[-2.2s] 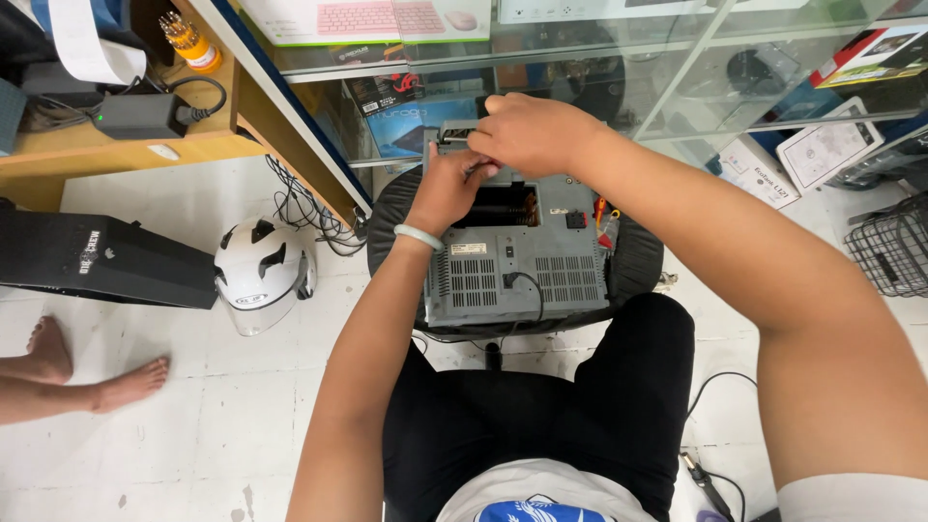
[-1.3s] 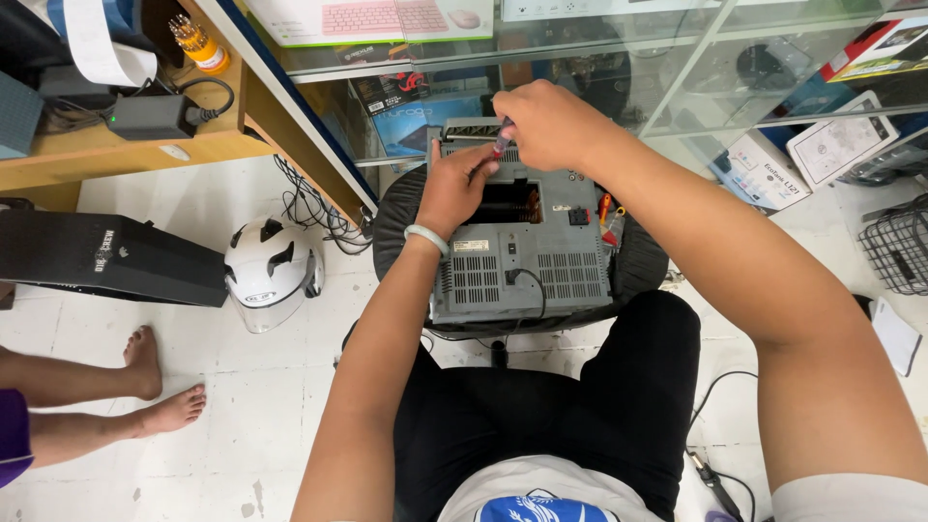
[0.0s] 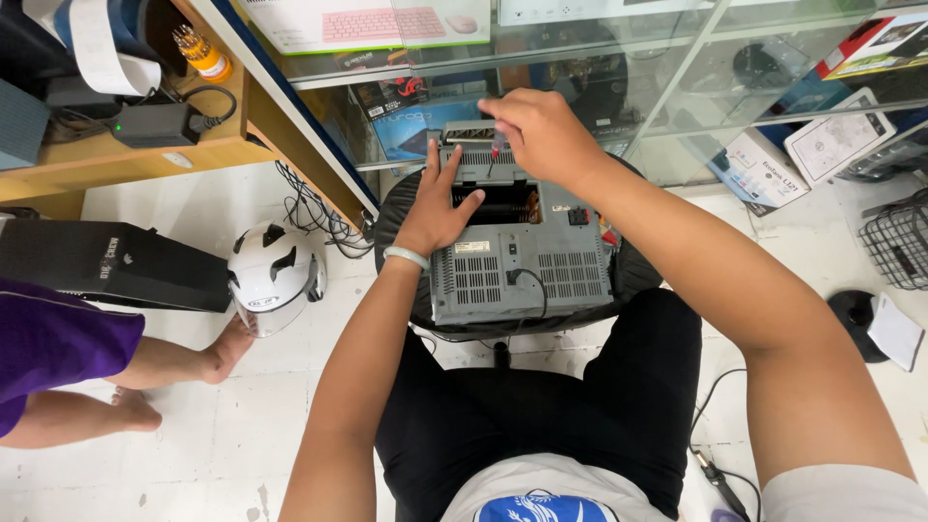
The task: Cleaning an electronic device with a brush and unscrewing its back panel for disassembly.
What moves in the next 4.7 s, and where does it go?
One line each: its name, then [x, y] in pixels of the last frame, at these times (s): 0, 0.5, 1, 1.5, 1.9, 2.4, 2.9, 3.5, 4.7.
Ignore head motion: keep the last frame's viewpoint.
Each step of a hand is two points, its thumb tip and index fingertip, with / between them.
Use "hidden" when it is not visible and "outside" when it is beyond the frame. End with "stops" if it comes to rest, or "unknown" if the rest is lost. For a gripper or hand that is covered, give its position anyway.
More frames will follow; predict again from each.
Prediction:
left hand: [483, 191]/[459, 148] [495, 206]/[458, 147] stops
right hand: [499, 121]/[480, 101] [487, 130]/[485, 124] [493, 137]/[486, 102] [484, 152]/[479, 131] [492, 147]/[487, 138] [496, 128]/[500, 132] [476, 133]/[487, 106] [480, 138]/[476, 103] [506, 135]/[485, 112]

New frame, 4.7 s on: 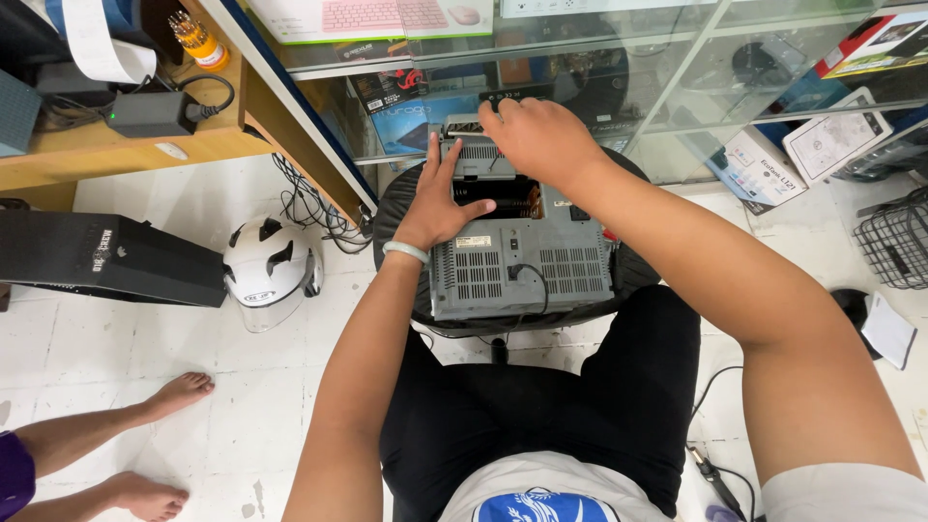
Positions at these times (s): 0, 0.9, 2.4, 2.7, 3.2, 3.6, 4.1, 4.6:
screwdriver with purple and red handle: hidden [540, 158] [519, 197] [580, 212] [650, 229] [646, 236] [656, 241] [646, 232]
left hand: [496, 203]/[459, 141] [491, 197]/[458, 140] [491, 203]/[459, 140] [460, 211]/[443, 146] [425, 226]/[420, 158] [438, 220]/[433, 152] stops
right hand: [510, 127]/[489, 103] [559, 124]/[538, 118] [487, 158]/[491, 158] [565, 139]/[560, 131] [646, 211]/[652, 207] [646, 218]/[648, 215] [654, 224]/[657, 219] [652, 215]/[657, 217]

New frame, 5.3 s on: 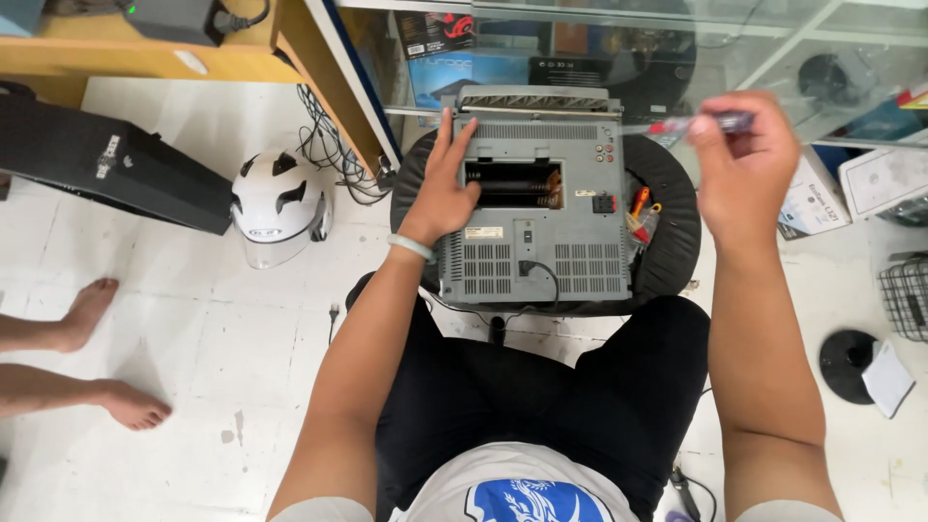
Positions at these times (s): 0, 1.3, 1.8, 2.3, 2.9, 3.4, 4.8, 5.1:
screwdriver with purple and red handle: [676, 126] [556, 201] [555, 201] [567, 194] [551, 204] [549, 206] stops
left hand: [473, 185]/[476, 120] [489, 164]/[473, 121] [487, 169]/[475, 121] [545, 242]/[528, 173] [538, 268]/[523, 192] stops
right hand: [699, 119]/[707, 110] [544, 200]/[554, 193] [541, 205]/[552, 199] [552, 191]/[563, 185] [547, 194]/[582, 209] [540, 199]/[561, 198] [554, 193]/[581, 203] [564, 193]/[586, 211]

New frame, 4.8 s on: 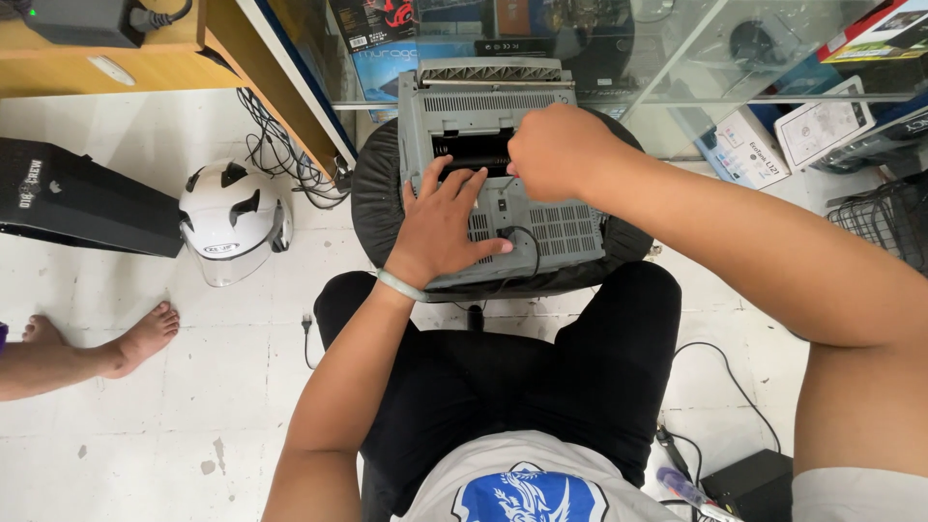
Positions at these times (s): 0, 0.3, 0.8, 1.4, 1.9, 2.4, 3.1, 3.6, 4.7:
right hand: [516, 169]/[544, 175] [526, 167]/[550, 183] [531, 176]/[556, 194] [525, 172]/[530, 178] [511, 171]/[545, 184] [551, 167]/[553, 175] [543, 165]/[545, 179] [522, 180]/[543, 177] [535, 177]/[545, 194]

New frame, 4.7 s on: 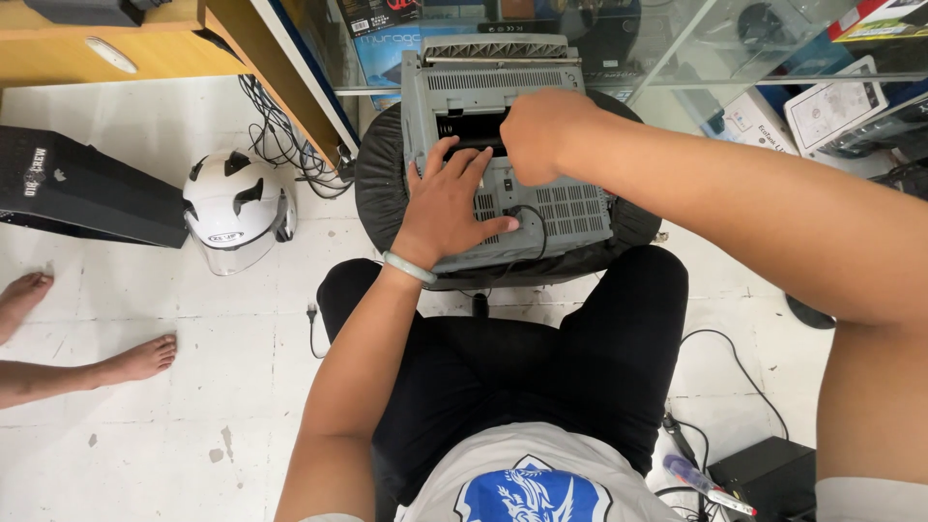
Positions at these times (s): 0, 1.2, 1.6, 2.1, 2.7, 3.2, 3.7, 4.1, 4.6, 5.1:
right hand: [539, 154]/[549, 171] [543, 155]/[538, 155] [540, 153]/[543, 172] [541, 152]/[550, 168] [514, 151]/[538, 155] [532, 146]/[546, 153] [525, 147]/[542, 162] [535, 148]/[553, 148] [515, 153]/[555, 155] [518, 169]/[554, 167]

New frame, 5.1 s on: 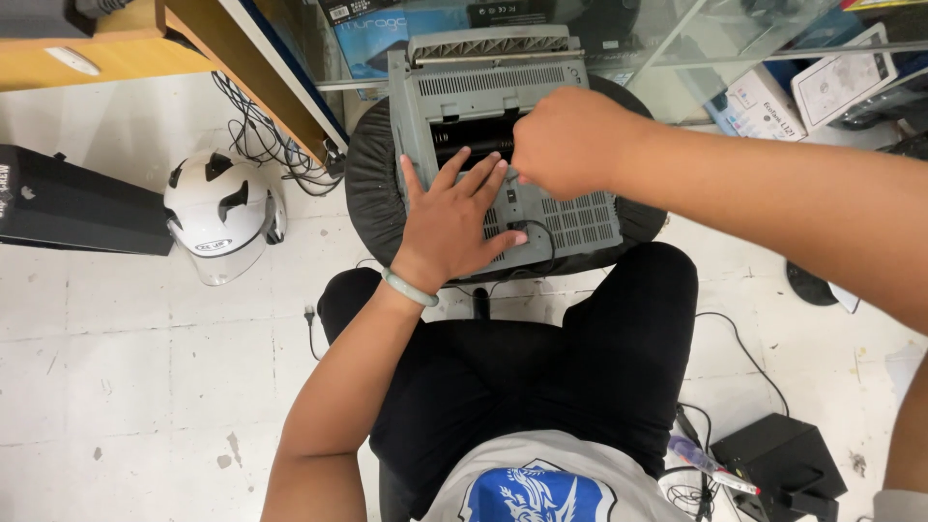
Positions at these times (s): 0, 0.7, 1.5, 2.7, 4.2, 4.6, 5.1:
screwdriver with purple and red handle: [518, 175] [525, 168] [535, 157] [525, 160] [542, 145] [527, 157] [535, 144]
left hand: [526, 235]/[502, 163] [509, 203]/[510, 139] [523, 159]/[550, 151] [523, 176]/[525, 175] [532, 168]/[539, 151] [528, 174]/[532, 164] [514, 162]/[530, 146]
right hand: [523, 176]/[561, 173] [518, 190]/[533, 171] [534, 110]/[576, 141] [546, 158]/[540, 167] [516, 154]/[549, 107] [534, 144]/[555, 156] [530, 145]/[513, 113]

